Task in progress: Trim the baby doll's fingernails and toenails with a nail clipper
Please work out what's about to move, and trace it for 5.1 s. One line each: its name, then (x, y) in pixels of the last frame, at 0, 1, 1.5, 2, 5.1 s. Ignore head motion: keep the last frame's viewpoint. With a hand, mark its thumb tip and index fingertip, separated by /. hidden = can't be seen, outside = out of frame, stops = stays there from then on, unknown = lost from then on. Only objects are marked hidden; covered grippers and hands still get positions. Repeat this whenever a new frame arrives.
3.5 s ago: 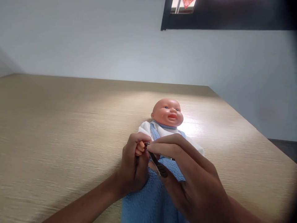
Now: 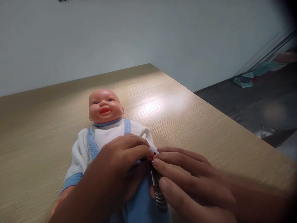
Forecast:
metal nail clipper: hidden hidden hidden (167, 183) (181, 194)
left hand: (149, 158)/(155, 164) (152, 152)/(160, 156) (152, 153)/(161, 156) (152, 153)/(162, 154) (155, 153)/(164, 151)

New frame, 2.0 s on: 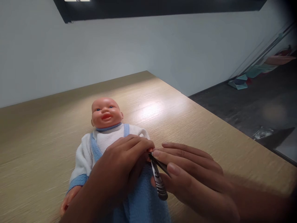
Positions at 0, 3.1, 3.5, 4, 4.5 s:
metal nail clipper: (158, 175) (169, 182) (161, 173) (148, 176) (148, 172)
left hand: (148, 153)/(157, 154) (150, 153)/(159, 151) (149, 146)/(155, 141) (150, 149)/(155, 152) (150, 150)/(156, 151)
right hand: (164, 166)/(158, 180) (168, 184)/(177, 179) (160, 172)/(166, 165) (159, 167)/(152, 183) (154, 173)/(143, 187)

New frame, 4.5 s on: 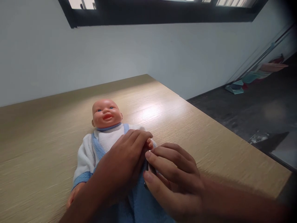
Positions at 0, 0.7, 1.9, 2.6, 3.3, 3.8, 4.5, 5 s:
metal nail clipper: (148, 167) (164, 173) (164, 162) (179, 161) hidden hidden hidden hidden
baby doll in blue overalls: (118, 170) (120, 169) (122, 168) (124, 179) (121, 212) outside outside outside
left hand: (149, 149)/(155, 149) (149, 148)/(159, 143) (152, 152)/(163, 153) (154, 159)/(164, 159) outside unknown
right hand: (154, 168)/(143, 180) (164, 166)/(163, 161) (160, 164)/(160, 151) (172, 166)/(192, 145) unknown

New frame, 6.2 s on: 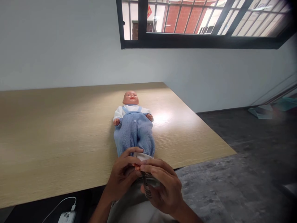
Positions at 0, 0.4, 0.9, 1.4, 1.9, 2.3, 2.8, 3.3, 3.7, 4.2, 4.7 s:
metal nail clipper: (146, 185) (143, 182) (151, 165) (146, 175) (135, 178) (131, 173) (148, 169) (138, 176) (130, 181) (120, 188) (149, 157)
right hand: (144, 179)/(144, 171) (145, 180)/(138, 170) (147, 175)/(150, 156) (146, 178)/(151, 161) (138, 176)/(130, 166) (132, 173)/(125, 159) (144, 177)/(146, 157) (132, 187)/(122, 187) (129, 186)/(118, 184) (124, 180)/(113, 178) (146, 163)/(151, 146)

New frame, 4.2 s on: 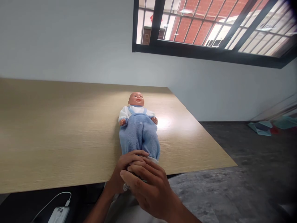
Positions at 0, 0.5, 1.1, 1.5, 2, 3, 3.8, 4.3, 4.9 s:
metal nail clipper: (126, 186) (156, 158) (149, 160) (145, 156) (138, 153) (152, 169) (161, 174) (159, 165) (158, 154)
left hand: (139, 170)/(145, 166) (144, 169)/(145, 166) (143, 168)/(150, 162) (143, 167)/(146, 168) (143, 167)/(144, 168) (138, 172)/(142, 169) (137, 173)/(143, 170) (121, 161)/(121, 157) (126, 162)/(128, 153)
right hand: (130, 178)/(120, 175) (154, 164)/(158, 148) (145, 166)/(147, 152) (141, 160)/(141, 148) (133, 158)/(132, 149) (148, 175)/(151, 157) (157, 182)/(168, 163) unknown

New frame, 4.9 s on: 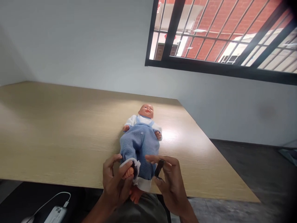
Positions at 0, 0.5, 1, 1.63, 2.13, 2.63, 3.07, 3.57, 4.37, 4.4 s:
metal nail clipper: (159, 168) (148, 139) (137, 127) (149, 146) (146, 148) (146, 149) (143, 159) (139, 161) stops
baby doll in blue overalls: (141, 142) (139, 139) (137, 127) (139, 147) (141, 147) (138, 144) stops
left hand: (127, 171)/(129, 163) (135, 169)/(138, 168) (137, 147)/(142, 149) (141, 146)/(142, 153) (142, 148)/(145, 149) (142, 148)/(144, 150) (141, 148)/(143, 151) unknown
right hand: (156, 175)/(158, 159) (150, 141)/(150, 132) (139, 125)/(139, 123) (151, 148)/(150, 131) (148, 152)/(145, 136) (150, 152)/(143, 134) (147, 156)/(134, 156) (144, 159)/(131, 160) (147, 157)/(134, 157) (147, 157)/(134, 158)

